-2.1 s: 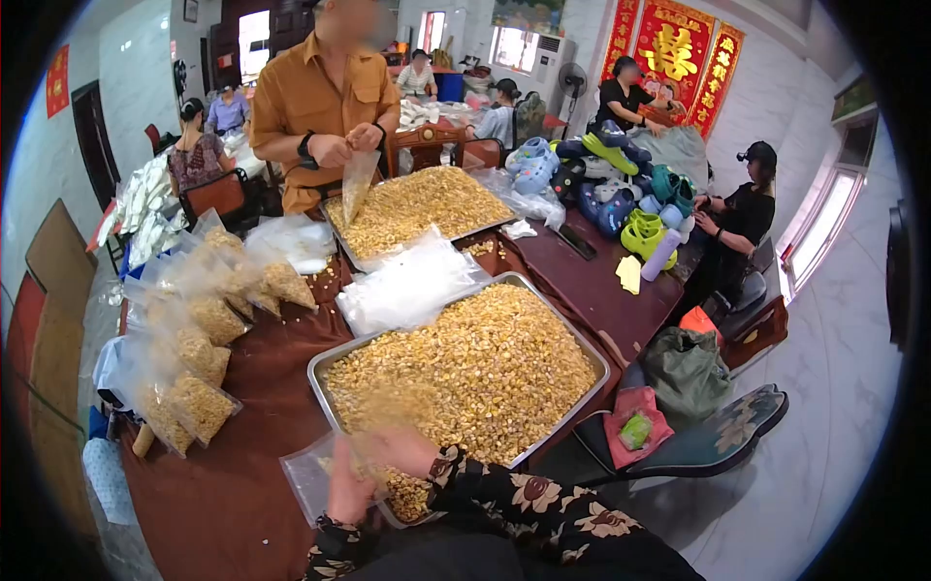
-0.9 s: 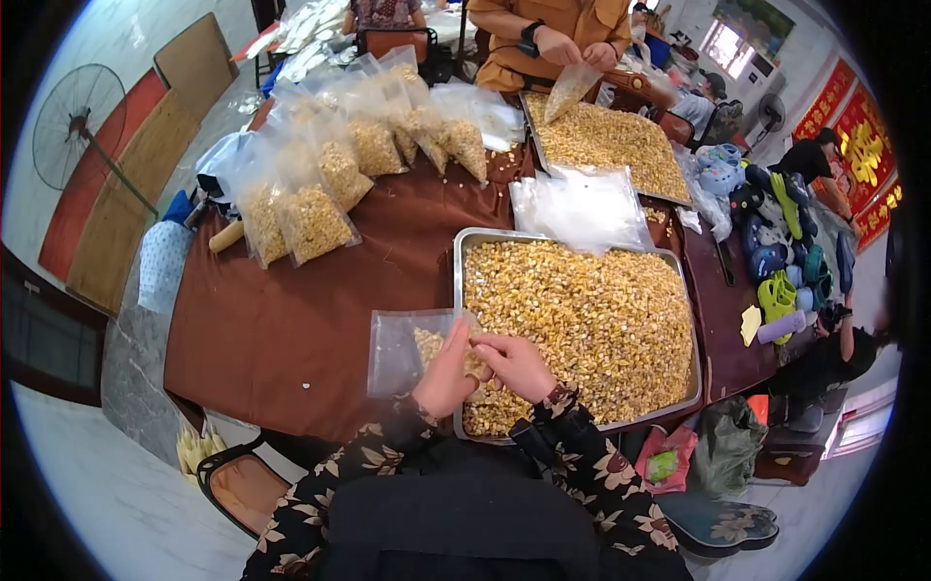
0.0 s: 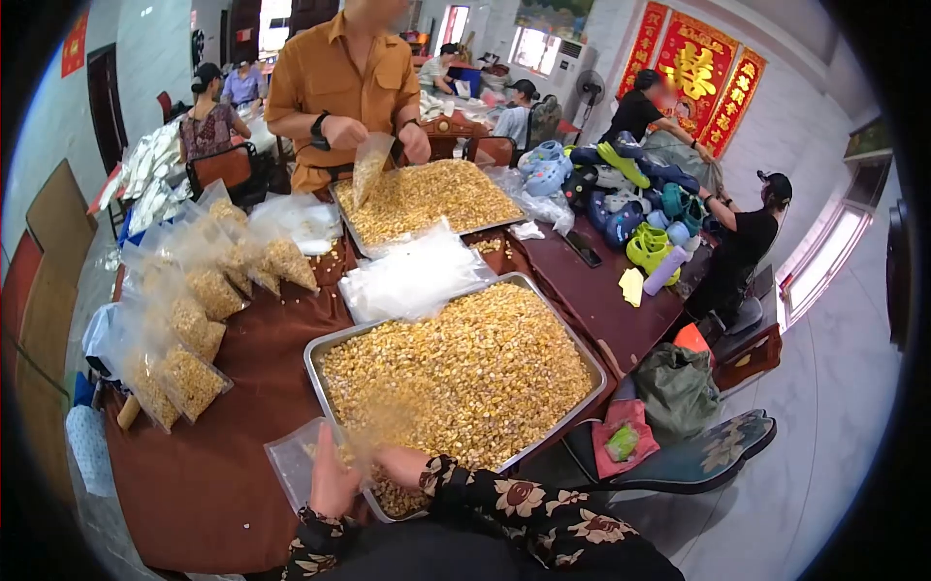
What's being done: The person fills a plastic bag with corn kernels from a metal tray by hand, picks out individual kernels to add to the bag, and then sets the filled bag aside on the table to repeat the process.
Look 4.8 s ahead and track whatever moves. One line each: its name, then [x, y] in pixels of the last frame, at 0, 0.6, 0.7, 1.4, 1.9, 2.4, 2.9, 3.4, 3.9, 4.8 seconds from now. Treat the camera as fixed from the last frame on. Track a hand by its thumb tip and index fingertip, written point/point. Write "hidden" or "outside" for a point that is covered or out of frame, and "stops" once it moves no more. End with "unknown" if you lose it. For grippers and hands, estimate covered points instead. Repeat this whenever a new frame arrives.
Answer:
left hand: [361, 465]/[330, 431] [364, 471]/[337, 428] [362, 470]/[335, 428] [360, 471]/[335, 429] [361, 471]/[336, 423] [342, 465]/[316, 422] [346, 469]/[319, 425] [356, 470]/[329, 426] [354, 471]/[325, 427] [361, 475]/[335, 430]
right hand: [376, 467]/[370, 462] [348, 454]/[340, 446] [354, 442]/[349, 436] [386, 470]/[384, 465] [349, 457]/[343, 445] [367, 438]/[354, 427] [384, 482]/[377, 470] [358, 450]/[353, 446] [398, 474]/[387, 452] [355, 454]/[348, 449]

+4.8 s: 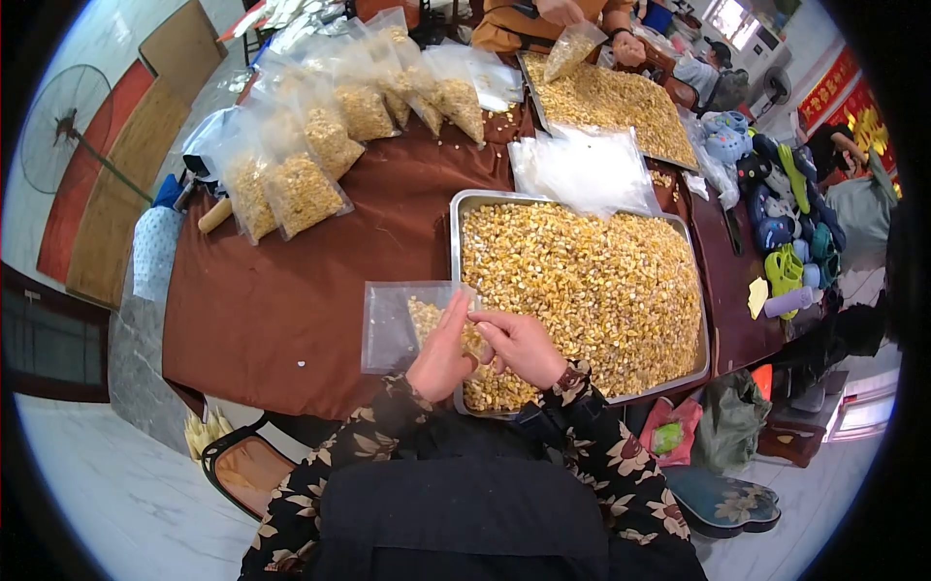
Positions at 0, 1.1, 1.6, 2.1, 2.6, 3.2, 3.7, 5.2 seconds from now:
right hand: [482, 331]/[472, 322] [481, 337]/[473, 330] [524, 367]/[523, 337] [512, 354]/[511, 345] [489, 328]/[482, 318] [492, 375]/[494, 357] [472, 330]/[464, 324] [515, 393]/[516, 356]

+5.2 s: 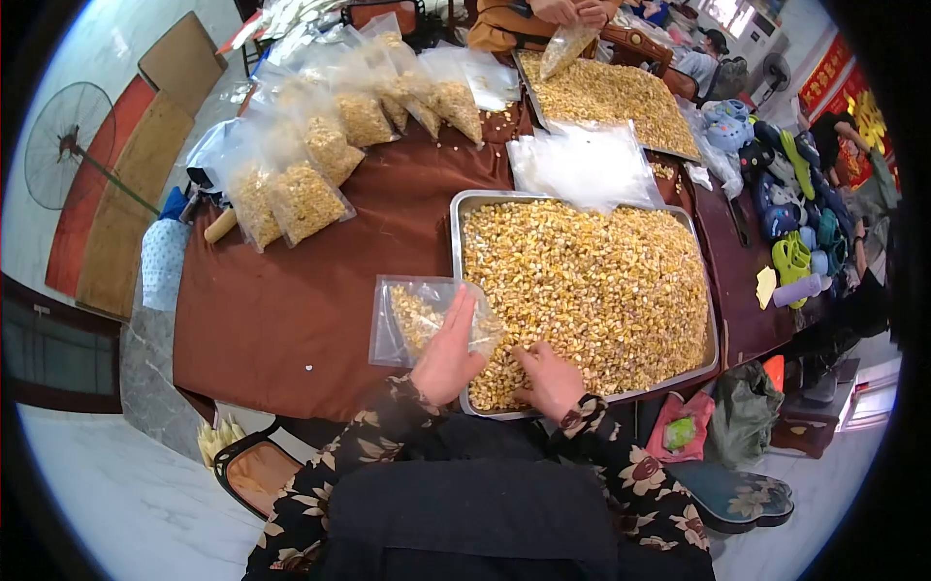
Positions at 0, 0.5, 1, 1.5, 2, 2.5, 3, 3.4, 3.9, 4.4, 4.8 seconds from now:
right hand: [520, 391]/[520, 354] [513, 342]/[511, 331] [512, 313]/[502, 307] [485, 387]/[480, 364] [504, 336]/[502, 325] [517, 328]/[514, 310] [510, 370]/[510, 357] [495, 332]/[488, 324] [503, 347]/[502, 320] [503, 362]/[503, 352] [474, 336]/[468, 323]

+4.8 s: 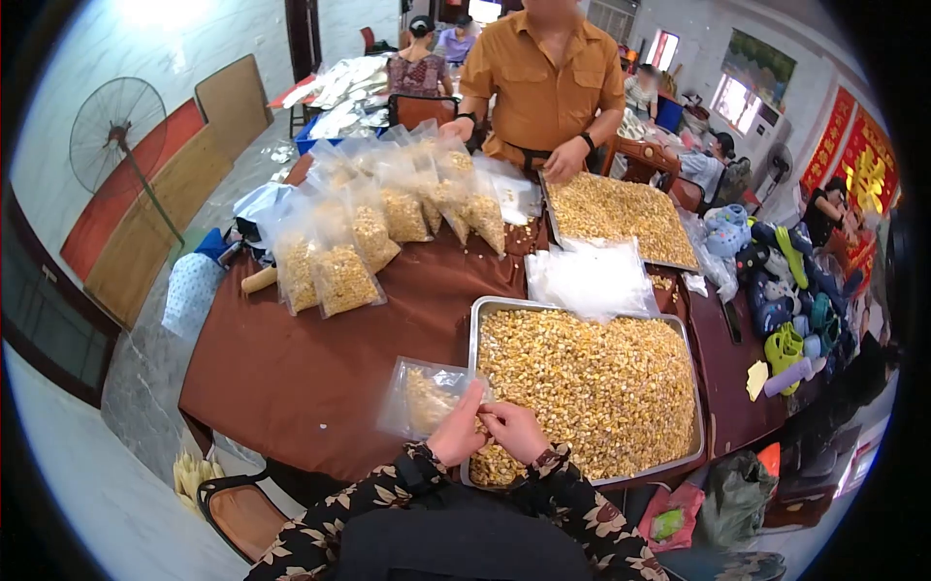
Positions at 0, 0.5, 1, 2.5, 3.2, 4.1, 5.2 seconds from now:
clear plastic bag partly filled with corn: [431, 401] [424, 388] [402, 392] [432, 399] stops
left hand: [482, 431]/[479, 382] [428, 413]/[443, 387] [379, 387]/[391, 365] [481, 437]/[490, 386] [487, 430]/[486, 378] stops
right hand: [482, 417]/[478, 406] [456, 395]/[451, 388] [436, 385]/[427, 378] [481, 413]/[478, 410] [492, 467]/[490, 443] [494, 405]/[488, 401] [499, 418]/[500, 414]

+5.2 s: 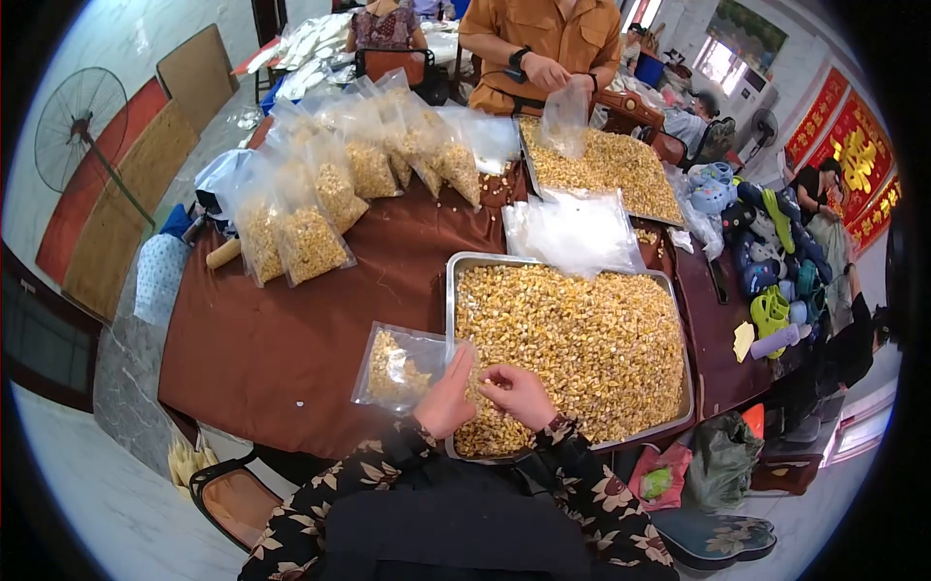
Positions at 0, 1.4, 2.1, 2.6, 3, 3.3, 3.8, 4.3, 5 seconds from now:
left hand: [469, 402]/[468, 347] [467, 403]/[464, 344] [460, 400]/[459, 348] [451, 396]/[450, 347] [460, 400]/[457, 351] [475, 406]/[473, 352] [474, 403]/[469, 351] unknown
right hand: [482, 387]/[482, 382] [491, 397]/[490, 391] [484, 335]/[482, 330] [469, 319]/[464, 310] [504, 404]/[495, 397] [505, 386]/[498, 382] [504, 377]/[492, 366] [498, 411]/[496, 400] [492, 375]/[485, 367]

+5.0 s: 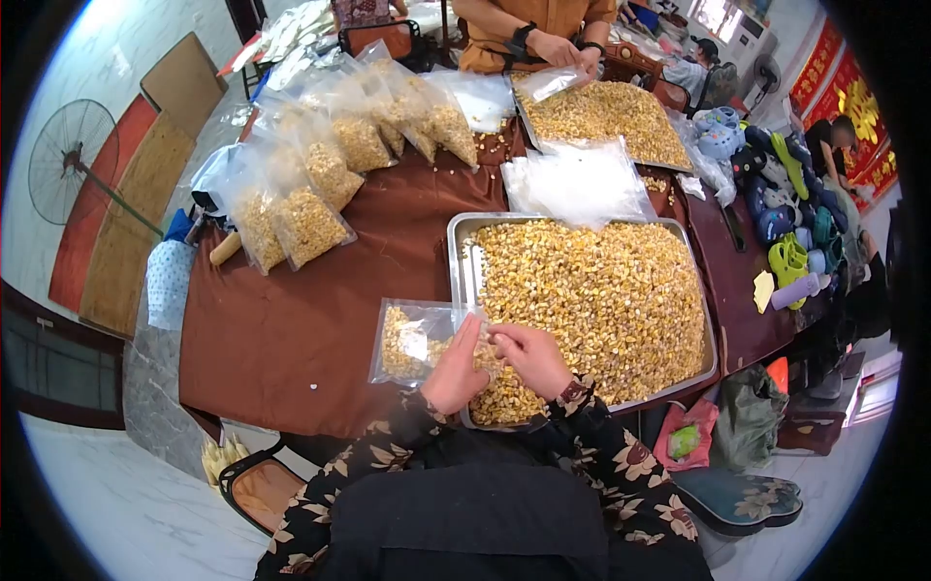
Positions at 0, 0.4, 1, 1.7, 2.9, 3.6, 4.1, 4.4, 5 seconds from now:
clear plastic bag partly filled with corn: [425, 343] [425, 343] [422, 343] [415, 340] [407, 334] [404, 339] [413, 344] stops
left hand: [483, 372]/[475, 317] [485, 371]/[474, 315] [485, 372]/[475, 314] [480, 366]/[467, 307] [458, 350]/[445, 295] [452, 359]/[441, 300] [479, 371]/[469, 313] [479, 369]/[467, 313] [478, 368]/[458, 312]
right hand: [499, 338]/[492, 330] [513, 395]/[507, 366] [508, 352]/[507, 353] [501, 365]/[500, 334] [492, 330]/[490, 319] [494, 377]/[492, 365] [485, 342]/[479, 337] [494, 339]/[487, 339] [499, 389]/[500, 370]

